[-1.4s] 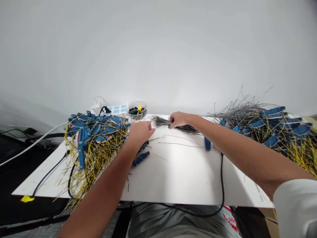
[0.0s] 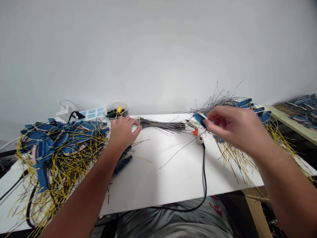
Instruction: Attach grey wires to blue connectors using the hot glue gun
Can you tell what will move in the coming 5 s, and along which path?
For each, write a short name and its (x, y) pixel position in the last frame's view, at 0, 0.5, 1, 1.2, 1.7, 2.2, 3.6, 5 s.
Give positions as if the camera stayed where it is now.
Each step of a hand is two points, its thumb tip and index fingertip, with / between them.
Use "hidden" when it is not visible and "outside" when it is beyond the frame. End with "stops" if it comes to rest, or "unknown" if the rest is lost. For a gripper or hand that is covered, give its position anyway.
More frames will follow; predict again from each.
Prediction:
blue connector with grey wires: (200, 120) (176, 121) (162, 132) (162, 132) (249, 151) hidden hidden hidden
banded bundle of grey wires: (162, 124) (162, 124) (162, 124) (162, 124) (162, 124) (162, 124) (168, 108) (191, 78)
left hand: (140, 125)/(137, 126) (143, 126)/(141, 126) (158, 137)/(155, 140) (158, 135)/(154, 139) (153, 130)/(152, 128) (152, 129)/(152, 128) (137, 126)/(133, 117) (115, 77)/(120, 92)
right hand: (208, 123)/(210, 123) (183, 121)/(184, 122) (167, 131)/(168, 133) (167, 132)/(169, 133) (256, 151)/(255, 153) outside (166, 104)/(163, 109) (187, 70)/(183, 81)

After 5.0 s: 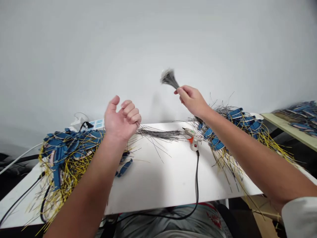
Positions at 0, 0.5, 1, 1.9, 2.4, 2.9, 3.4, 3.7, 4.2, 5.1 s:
banded bundle of grey wires: (181, 93) (162, 125) (165, 125) stops
loose bundle of grey wires: (161, 134) (161, 134) (158, 139) (163, 142) (162, 145) (167, 141) (164, 149) (163, 151) (162, 147) (168, 136)
few grey wire strands: (150, 138) (132, 137) (143, 115) (155, 161) (143, 146) (136, 143) (135, 131) hidden hidden hidden
left hand: (118, 97)/(121, 108) (27, 68)/(54, 95) (132, 60)/(135, 73) (140, 143)/(137, 133) (137, 145)/(133, 146) (131, 147)/(127, 152) (128, 135)/(126, 137) (138, 138)/(138, 136) (163, 150)/(159, 147) (157, 140)/(160, 140)
right hand: (176, 89)/(174, 96) (159, 128)/(159, 125) (158, 141)/(159, 141) (154, 155)/(161, 142) (158, 151)/(162, 143) (169, 144)/(169, 143) (168, 152)/(168, 151) (170, 153)/(169, 152) (168, 150)/(169, 149) (165, 138)/(168, 146)

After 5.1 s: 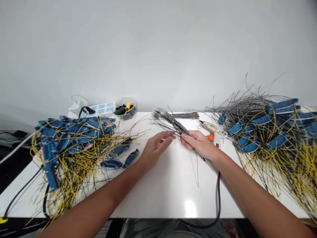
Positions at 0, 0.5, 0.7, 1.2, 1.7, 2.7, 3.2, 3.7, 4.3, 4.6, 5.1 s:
loose bundle of grey wires: (182, 130) (177, 128) (179, 129) (181, 131) (184, 137) (193, 134) (198, 136) (197, 134) (189, 136) (184, 138) (184, 135)
left hand: (170, 137)/(173, 136) (170, 136)/(170, 139) (167, 135)/(166, 140) (164, 129)/(165, 135) (163, 129)/(159, 129) (171, 152)/(159, 156) unknown
right hand: (181, 134)/(183, 144) (178, 137)/(181, 148) (177, 138)/(181, 148) (177, 138)/(181, 147) (178, 138)/(182, 147) (181, 134)/(187, 143) (180, 134)/(185, 143) (181, 133)/(185, 143) (178, 137)/(181, 145) (177, 139)/(178, 147) (180, 136)/(185, 142)

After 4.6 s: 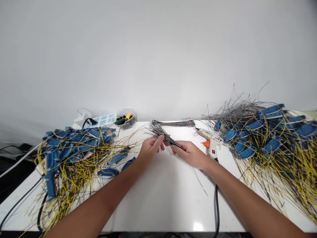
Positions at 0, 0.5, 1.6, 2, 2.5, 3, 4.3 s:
single grey wire: hidden hidden hidden (173, 135) (179, 130) (194, 119) (186, 134)
left hand: (164, 137)/(165, 148) (160, 134)/(163, 144) (160, 138)/(160, 132) (160, 133)/(161, 133) (159, 133)/(160, 134) (162, 136)/(162, 128) (167, 143)/(169, 135)
right hand: (172, 146)/(174, 154) (176, 143)/(181, 149) (178, 141)/(177, 142) (182, 137)/(180, 139) (186, 132)/(185, 133) (194, 125)/(196, 130) (201, 144)/(199, 145)

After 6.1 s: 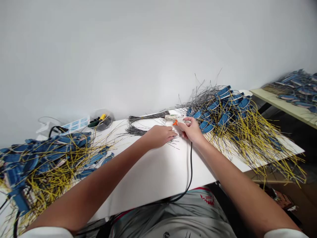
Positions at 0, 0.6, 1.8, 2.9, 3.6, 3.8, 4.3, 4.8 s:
small bunch of grey wire strands: hidden hidden (166, 133) (175, 87) (146, 164) (146, 165) (146, 163) (143, 166)
left hand: (173, 137)/(176, 137) (172, 136)/(173, 137) (171, 132)/(171, 132) (152, 122)/(156, 119) (150, 139)/(156, 144) (151, 140)/(155, 145) (150, 139)/(152, 143) (150, 140)/(150, 147)

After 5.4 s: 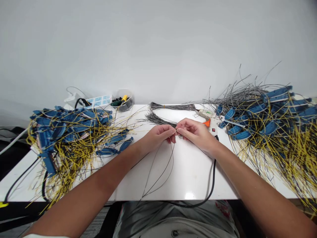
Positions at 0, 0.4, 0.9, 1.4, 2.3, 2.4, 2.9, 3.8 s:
small bunch of grey wire strands: (164, 159) (163, 159) (163, 156) (156, 156) (156, 154) (156, 154) (155, 155) (160, 152)
left hand: (177, 131)/(174, 139) (177, 130)/(174, 138) (175, 130)/(174, 136) (176, 129)/(173, 137) (175, 128)/(174, 134) (176, 129)/(175, 134) (176, 129)/(175, 134) (166, 121)/(165, 126)
right hand: (178, 131)/(177, 129) (177, 132)/(175, 130) (179, 131)/(179, 130) (178, 133)/(177, 130) (179, 130)/(179, 130) (179, 130)/(179, 130) (178, 131)/(178, 130) (188, 121)/(189, 125)

